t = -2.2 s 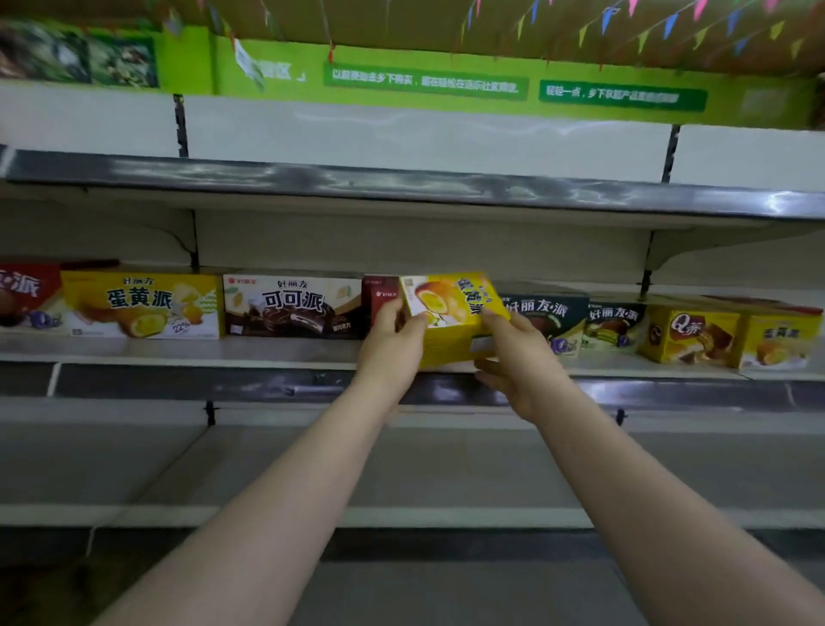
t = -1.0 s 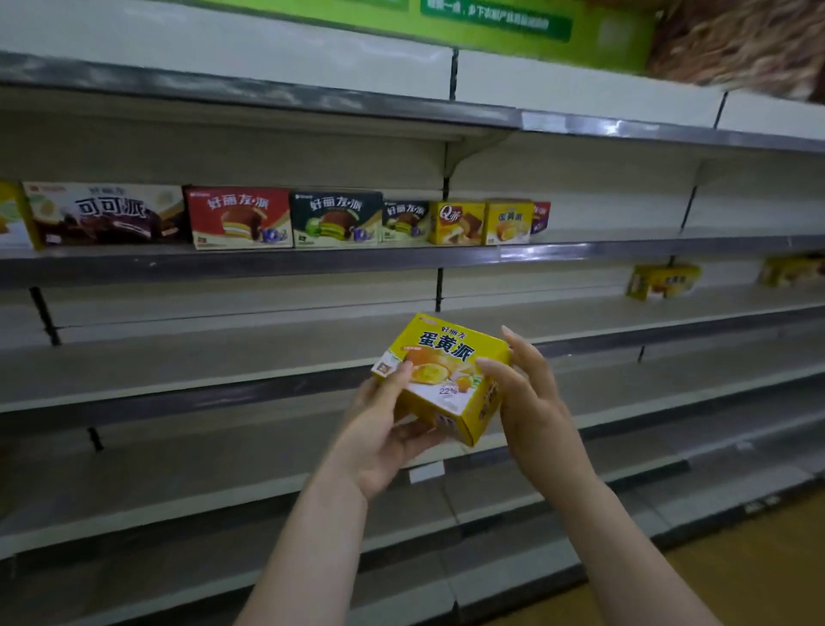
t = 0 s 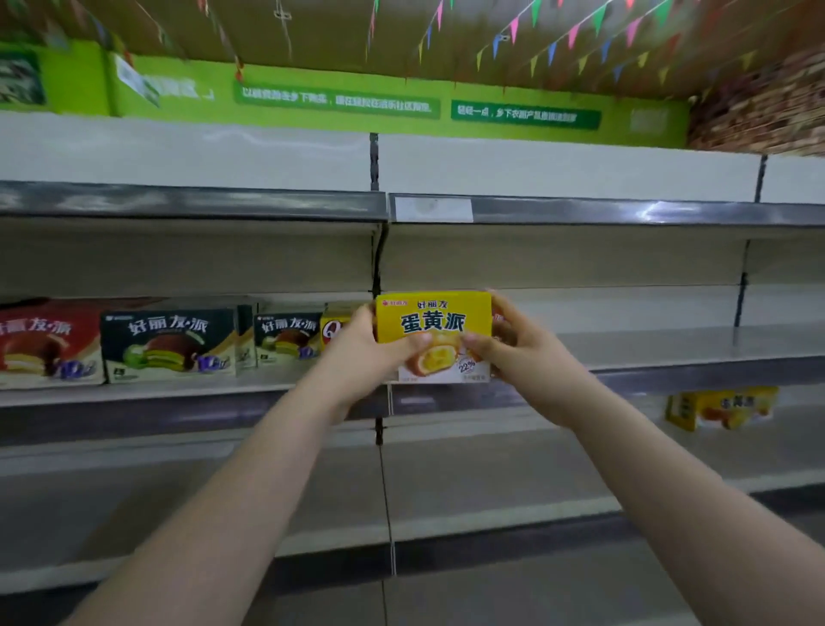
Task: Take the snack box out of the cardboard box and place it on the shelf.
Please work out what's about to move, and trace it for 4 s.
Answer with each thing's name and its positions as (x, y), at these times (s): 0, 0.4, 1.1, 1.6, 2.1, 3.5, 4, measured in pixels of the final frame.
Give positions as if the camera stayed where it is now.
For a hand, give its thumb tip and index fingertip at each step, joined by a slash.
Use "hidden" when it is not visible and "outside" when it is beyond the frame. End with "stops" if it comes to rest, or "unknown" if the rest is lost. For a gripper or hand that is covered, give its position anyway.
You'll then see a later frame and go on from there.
left hand: (432, 331)/(405, 316) (425, 350)/(405, 332) (431, 358)/(413, 341) (395, 353)/(353, 325) outside outside outside
right hand: (461, 332)/(469, 291) (449, 348)/(443, 327) (435, 321)/(453, 329) (443, 330)/(479, 290) outside outside outside

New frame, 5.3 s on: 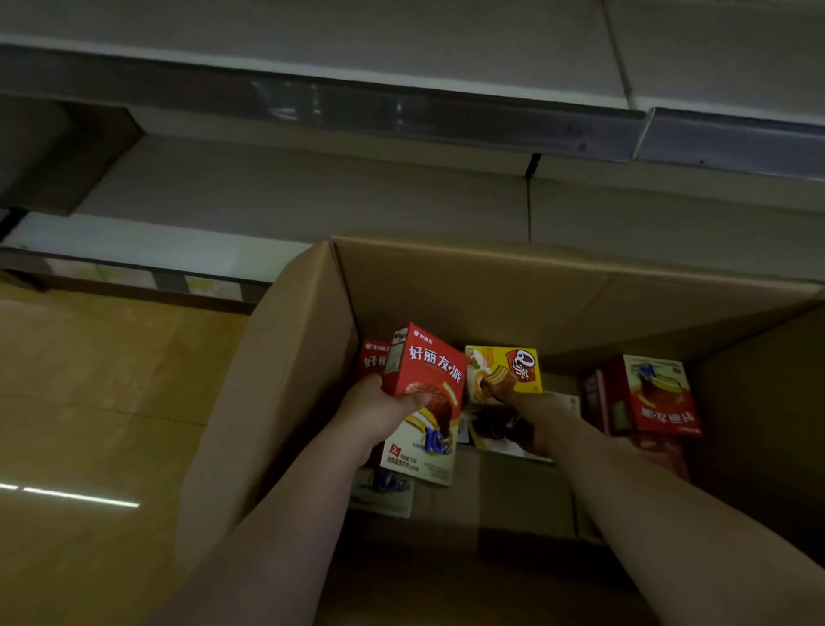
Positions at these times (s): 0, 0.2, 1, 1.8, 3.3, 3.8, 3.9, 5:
medium red Choco Pie box: (425, 404) (419, 404) (491, 413) hidden hidden hidden hidden hidden
small yellow Q cake box: (504, 374) (502, 377) (648, 399) hidden hidden hidden hidden hidden
left hand: (433, 392)/(407, 385) (428, 389)/(403, 385) (500, 424)/(453, 390) unknown
right hand: (481, 384)/(502, 404) (477, 394)/(496, 400) (664, 375)/(652, 418) unknown

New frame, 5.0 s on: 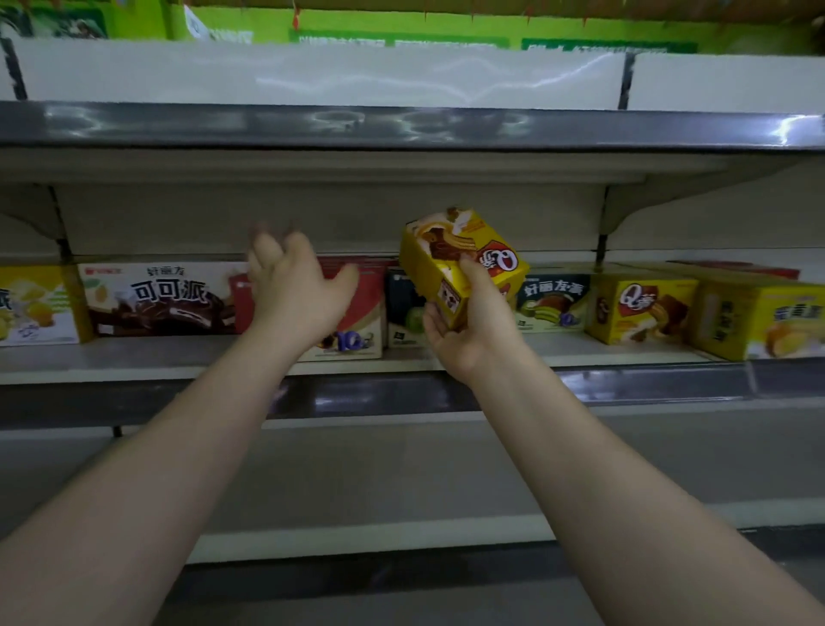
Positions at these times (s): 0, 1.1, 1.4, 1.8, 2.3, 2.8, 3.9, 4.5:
small yellow Q cake box: (462, 265) (820, 383) (777, 320) (697, 289) (661, 298) (653, 320) (698, 319) hidden
left hand: (350, 256)/(292, 228) (803, 390)/(716, 350) (789, 328)/(671, 296) (655, 250)/(607, 256) (618, 289)/(606, 288) (637, 341)/(584, 305) (636, 327)/(607, 304) outside
right hand: (455, 253)/(446, 277) (809, 396)/(776, 375) (778, 321)/(747, 306) (698, 315)/(720, 246) (709, 306)/(715, 254) (674, 305)/(676, 294) (701, 331)/(707, 268) outside

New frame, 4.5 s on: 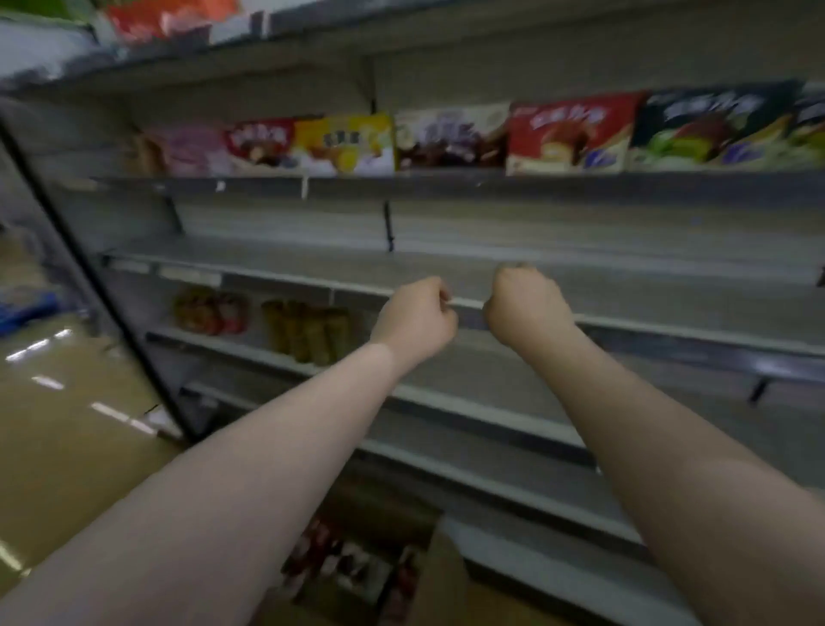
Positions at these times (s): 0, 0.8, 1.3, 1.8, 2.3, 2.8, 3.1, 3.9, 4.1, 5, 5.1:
small red Choco Pie box: hidden hidden (359, 531) (395, 567) (401, 569) (338, 552) (320, 549) (320, 546) (302, 547) (205, 387) (199, 370)
long white and brown cocoa pie box: (357, 568) (357, 568) (357, 568) (357, 568) (357, 568) (357, 568) (353, 575) (353, 559) (352, 566) (271, 419) (261, 406)
left hand: (446, 307)/(448, 299) (264, 463)/(268, 463) (327, 530)/(331, 531) (349, 556)/(353, 554) (357, 551)/(361, 553) (349, 559)/(351, 549) (331, 551)/(321, 553) (332, 548)/(321, 551) (315, 550)/(303, 558) (209, 385)/(229, 396) (196, 363)/(223, 375)
right hand: (507, 300)/(505, 293) (331, 503)/(330, 509) (351, 590)/(349, 594) (391, 562)/(405, 588) (402, 561)/(410, 587) (346, 547)/(362, 544) (369, 579)/(368, 585) (353, 565)/(365, 573) (354, 565)/(369, 573) (291, 418)/(303, 427) (277, 410)/(294, 420)

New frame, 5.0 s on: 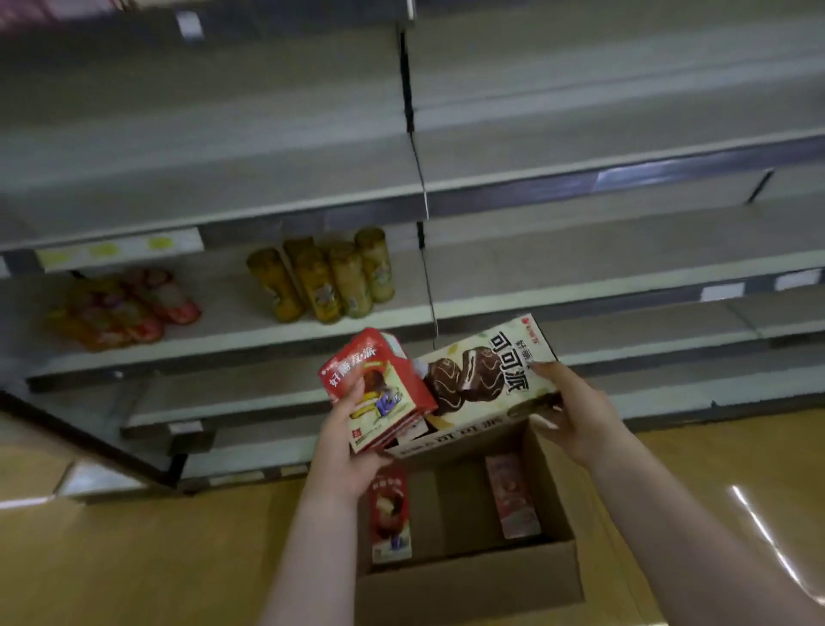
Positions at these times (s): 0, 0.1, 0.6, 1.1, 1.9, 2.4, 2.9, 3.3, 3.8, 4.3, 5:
small red Choco Pie box: (378, 388) (359, 369) (285, 221) (189, 122) (199, 201) (230, 49) outside outside outside outside outside
long white and brown cocoa pie box: (467, 386) (457, 377) (420, 257) (362, 147) (404, 254) (457, 128) outside outside outside outside outside
left hand: (371, 384)/(385, 387) (347, 362)/(369, 363) (242, 196)/(308, 223) (83, 44)/(221, 125) (118, 160)/(225, 185) outside/(221, 40) outside outside outside outside outside
right hand: (528, 371)/(531, 375) (527, 366)/(529, 371) (522, 209)/(551, 119) (510, 140)/outside (522, 169)/(514, 168) (584, 73)/(595, 94) outside outside outside outside outside

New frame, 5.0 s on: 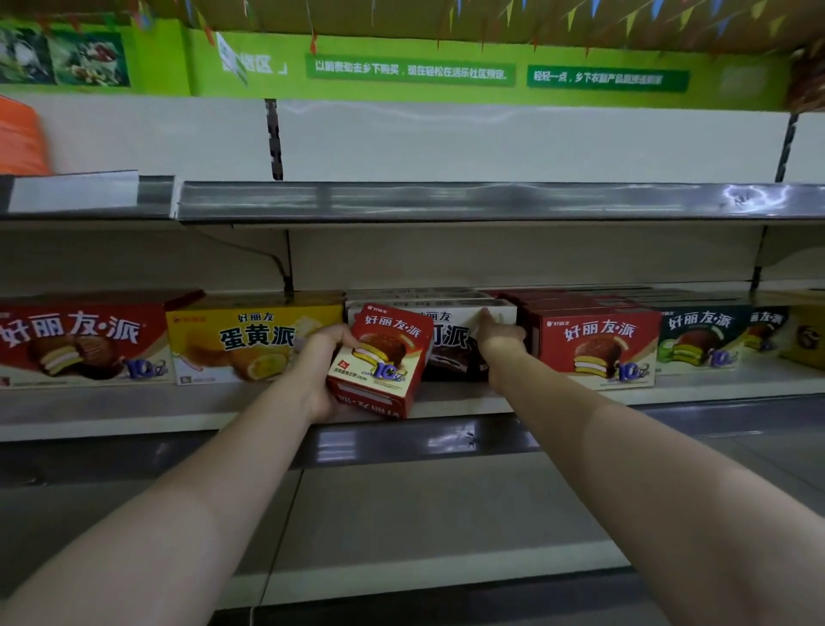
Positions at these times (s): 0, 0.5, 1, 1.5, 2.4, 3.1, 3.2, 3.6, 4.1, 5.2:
small red Choco Pie box: (380, 360) (388, 364) (476, 371) (557, 434) outside outside outside outside outside outside
long white and brown cocoa pie box: (438, 341) (438, 343) (454, 368) (454, 368) hidden hidden hidden hidden hidden hidden
left hand: (367, 351)/(377, 357) (381, 345)/(383, 354) (478, 364)/(464, 359) (550, 457)/(540, 423) outside outside outside outside outside outside
right hand: (484, 306)/(506, 338) (464, 326)/(471, 337) (471, 344)/(470, 358) (573, 407)/(571, 384) outside outside outside outside outside outside

